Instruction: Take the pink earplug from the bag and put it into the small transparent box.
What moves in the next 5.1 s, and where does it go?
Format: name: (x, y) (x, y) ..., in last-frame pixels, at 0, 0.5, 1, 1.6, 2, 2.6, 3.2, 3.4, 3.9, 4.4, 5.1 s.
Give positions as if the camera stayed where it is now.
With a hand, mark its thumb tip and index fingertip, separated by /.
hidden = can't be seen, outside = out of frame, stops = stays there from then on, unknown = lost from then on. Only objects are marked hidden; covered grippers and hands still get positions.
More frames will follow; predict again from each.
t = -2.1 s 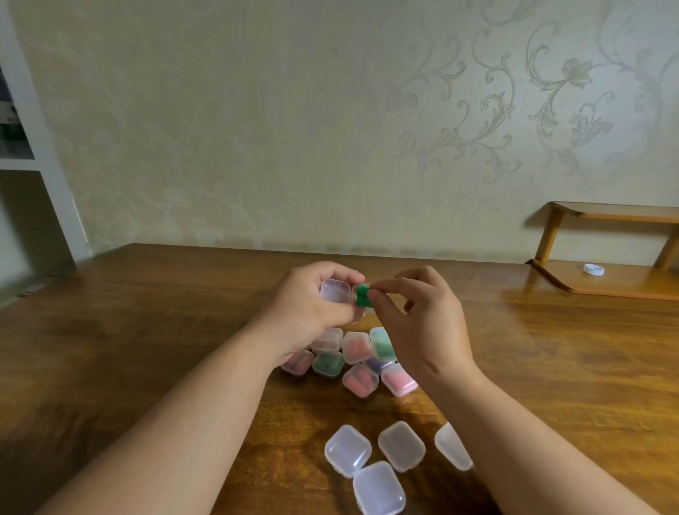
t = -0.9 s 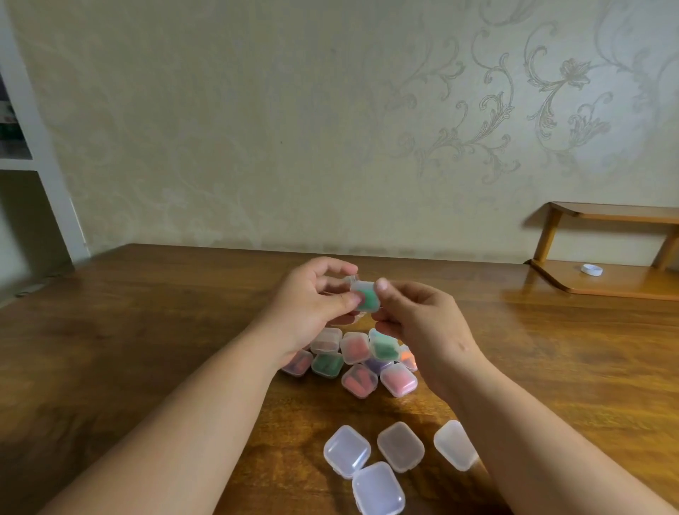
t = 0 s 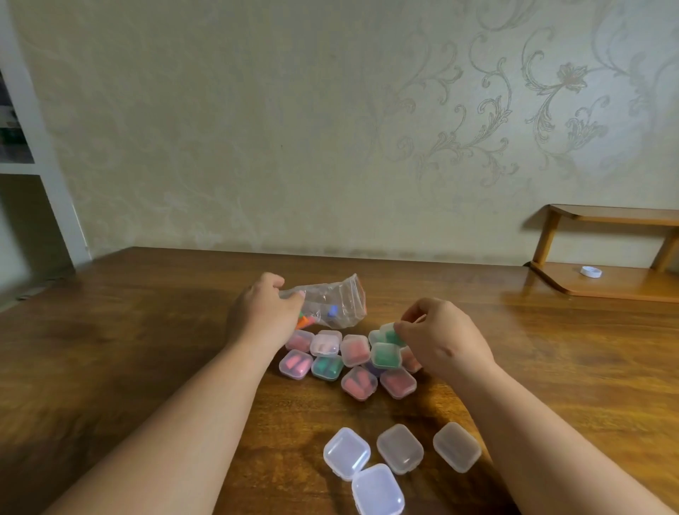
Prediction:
clear plastic zip bag: (327, 303) (313, 301) (321, 275) (362, 272) (366, 280) (361, 296) (361, 298) (360, 298) (361, 299) (367, 289) (369, 292)
pink earplug pair: hidden hidden hidden (333, 278) (334, 287) (357, 300) (359, 302) (357, 301) (354, 302) (371, 290) (375, 293)
left hand: (296, 286)/(279, 274) (293, 306)/(252, 301) (290, 282)/(283, 276) (305, 290)/(310, 243) (323, 298)/(321, 258) (341, 301)/(348, 289) (352, 295)/(356, 290) (349, 294)/(358, 289) (355, 305)/(362, 291) (349, 302)/(358, 281) (351, 303)/(360, 283)
right hand: (396, 317)/(399, 316) (382, 310)/(381, 312) (388, 298)/(379, 298) (388, 287)/(383, 269) (397, 297)/(386, 298) (386, 303)/(366, 297) (365, 308)/(363, 289) (373, 308)/(365, 287) (373, 309)/(360, 288) (371, 292)/(378, 281) (387, 301)/(383, 285)

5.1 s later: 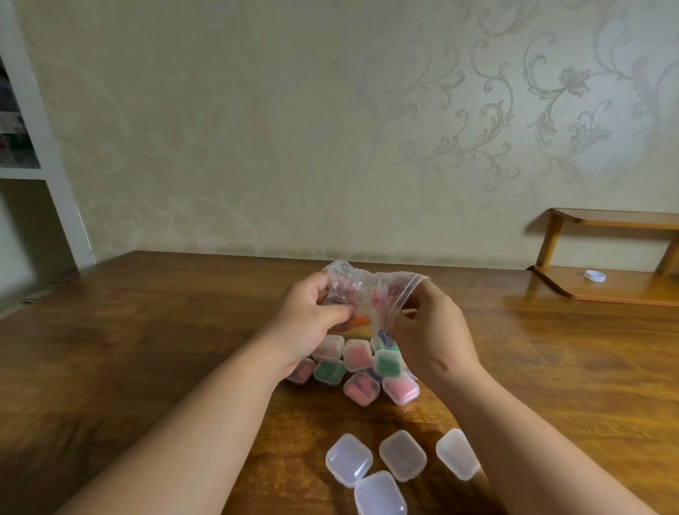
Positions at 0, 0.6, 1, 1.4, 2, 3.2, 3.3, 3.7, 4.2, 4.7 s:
clear plastic zip bag: (371, 297) (345, 283) (323, 296) (319, 299) (318, 291) stops
pink earplug pair: (378, 297) (392, 283) (381, 296) (376, 303) (373, 310) (371, 311) (371, 312) (380, 311) (381, 309) (386, 303)
small transparent box: (348, 460) (348, 460) (348, 460) (348, 460) (348, 460) (348, 460) (348, 460) (348, 460) (351, 459) (369, 371)
left hand: (353, 307)/(362, 288) (315, 290)/(315, 279) (293, 294)/(283, 298) (292, 305)/(267, 286) (367, 302)/(370, 297) (362, 305)/(368, 298) (364, 304)/(368, 298) (369, 334)/(371, 330) (361, 447)/(371, 438) (372, 378)/(396, 368)
right hand: (390, 305)/(385, 290) (393, 284)/(393, 276) (379, 294)/(382, 286) (376, 298)/(376, 293) (379, 301)/(377, 294) (375, 315)/(376, 292) (374, 315)/(374, 294) (381, 300)/(383, 299) (382, 297)/(385, 294) (387, 294)/(390, 293)

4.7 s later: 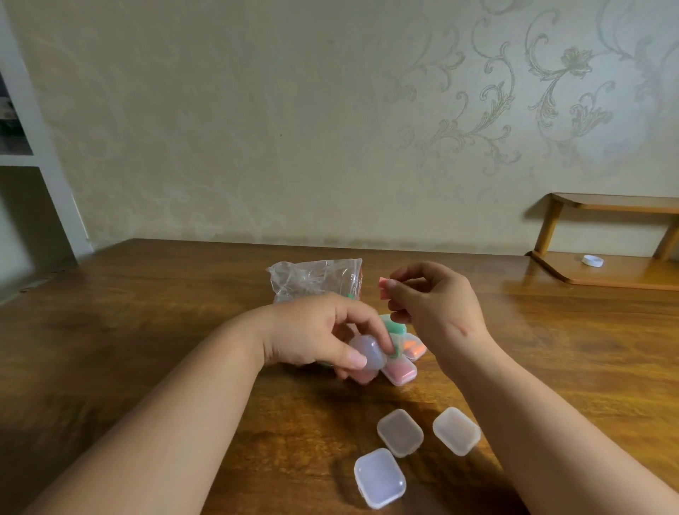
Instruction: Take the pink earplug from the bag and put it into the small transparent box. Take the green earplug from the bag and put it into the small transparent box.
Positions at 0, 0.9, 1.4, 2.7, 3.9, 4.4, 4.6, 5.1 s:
pink earplug pair: (384, 287) (374, 306) (372, 311) (378, 299) (363, 287) (373, 288) (375, 285) (369, 286)
small transparent box: (367, 353) (358, 290) (354, 282) (355, 284) (350, 285) (356, 280) (362, 280) (368, 284)
left hand: (371, 360)/(394, 349) (363, 310)/(377, 265) (362, 298)/(352, 272) (330, 269)/(368, 255) (369, 300)/(368, 266) (372, 281)/(363, 249) (314, 251)/(341, 248) (358, 284)/(363, 256)
right hand: (385, 278)/(388, 277) (375, 279)/(370, 302) (369, 279)/(362, 306) (380, 293)/(372, 293) (369, 281)/(365, 275) (376, 274)/(385, 264) (383, 271)/(387, 266) (400, 256)/(381, 266)

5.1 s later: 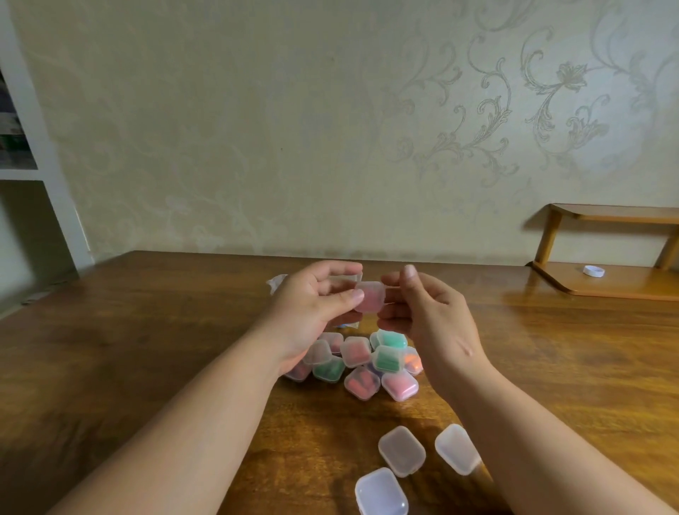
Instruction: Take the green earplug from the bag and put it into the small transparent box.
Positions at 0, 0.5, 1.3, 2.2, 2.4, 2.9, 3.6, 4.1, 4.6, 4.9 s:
clear plastic zip bag: (277, 282) (277, 282) (324, 297) (372, 279) (375, 278) (374, 279) (375, 286) stops
pink earplug pair: (369, 299) (351, 334) (322, 398) stops
small transparent box: (368, 297) (351, 333) (322, 397) stops
left hand: (357, 297)/(363, 269) (313, 269)/(321, 266) (290, 304)/(285, 312) (331, 303)/(323, 277) (334, 304)/(324, 280) (336, 307)/(330, 291) (331, 304)/(339, 301) (336, 309)/(346, 293) (339, 296)/(339, 284) (335, 304)/(341, 287)
right hand: (400, 269)/(381, 280) (350, 320)/(351, 311) (380, 309)/(370, 304) (404, 291)/(404, 275) (407, 284)/(398, 278) (401, 294)/(391, 308) (394, 303)/(372, 298) (386, 317)/(375, 303) (385, 300)/(367, 294) (386, 309)/(357, 300)

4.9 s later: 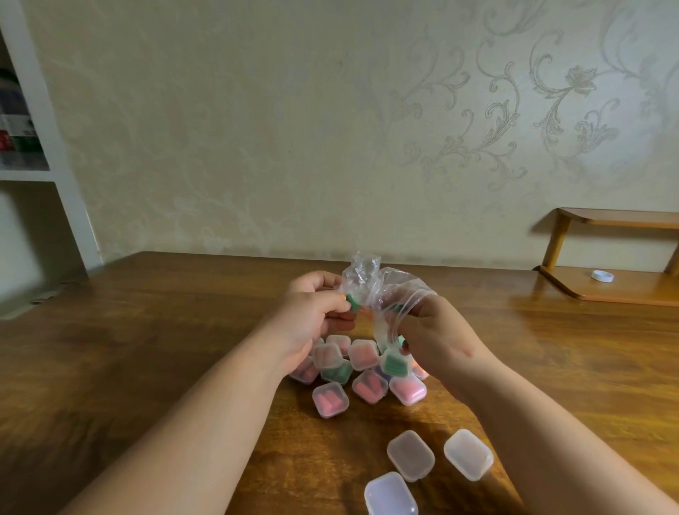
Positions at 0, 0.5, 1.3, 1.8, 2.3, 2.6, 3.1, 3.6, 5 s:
clear plastic zip bag: (384, 292) (385, 290) (390, 294) (376, 280) (329, 295) (323, 295) (298, 282) stops
green earplug pair: hidden hidden (388, 305) (407, 285) (406, 295) (399, 302) (391, 306) (386, 302) (379, 299)
left hand: (343, 307)/(349, 290) (354, 301)/(350, 292) (358, 313)/(367, 303) (339, 294)/(336, 284) (308, 301)/(300, 302) (308, 299)/(276, 277) (373, 310)/(387, 292) (361, 312)/(359, 300) (372, 301)/(370, 303)
right hand: (395, 313)/(366, 304) (394, 311)/(365, 298) (374, 307)/(370, 306) (405, 289)/(399, 275) (399, 293)/(401, 287) (392, 300)/(394, 291) (380, 303)/(395, 292) (394, 301)/(389, 285) (385, 304)/(384, 299)

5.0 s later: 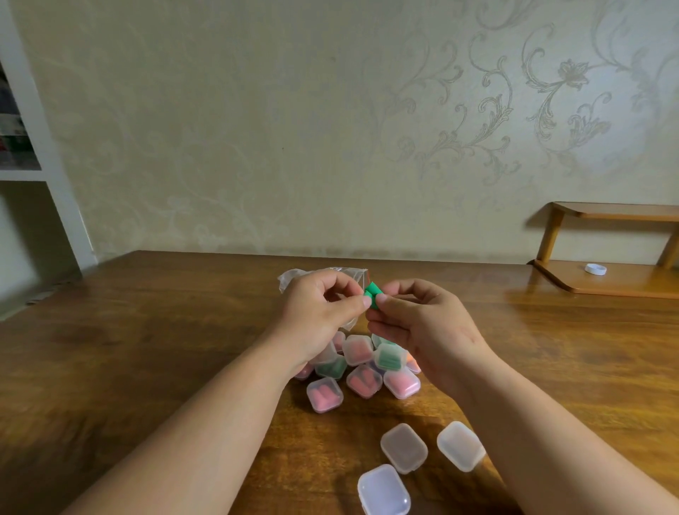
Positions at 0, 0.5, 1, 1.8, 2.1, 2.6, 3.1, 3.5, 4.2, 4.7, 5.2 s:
green earplug pair: (372, 294) (401, 293) (398, 292) (373, 322) (376, 323) (380, 319) (373, 296) (369, 297) (374, 302) (371, 299) (369, 309)
small transparent box: (404, 448) (403, 449) (391, 394) (359, 293) (359, 297) (355, 298) (356, 299) (352, 297) (362, 299) (370, 297) (371, 308)
left hand: (366, 297)/(364, 298) (409, 422)/(420, 397) (391, 407)/(404, 377) (359, 306)/(371, 282) (363, 306)/(369, 288) (338, 289)/(371, 280) (365, 311)/(369, 279) (368, 310)/(368, 278) (325, 250)/(348, 267) (356, 304)/(355, 284) (333, 277)/(336, 275)
right hand: (378, 299)/(377, 294) (407, 289)/(410, 287) (403, 287)/(404, 286) (367, 293)/(363, 313) (369, 297)/(368, 314) (381, 297)/(375, 304) (381, 294)/(380, 287) (376, 292)/(374, 285) (384, 288)/(388, 286) (389, 284)/(385, 283) (369, 301)/(376, 297)

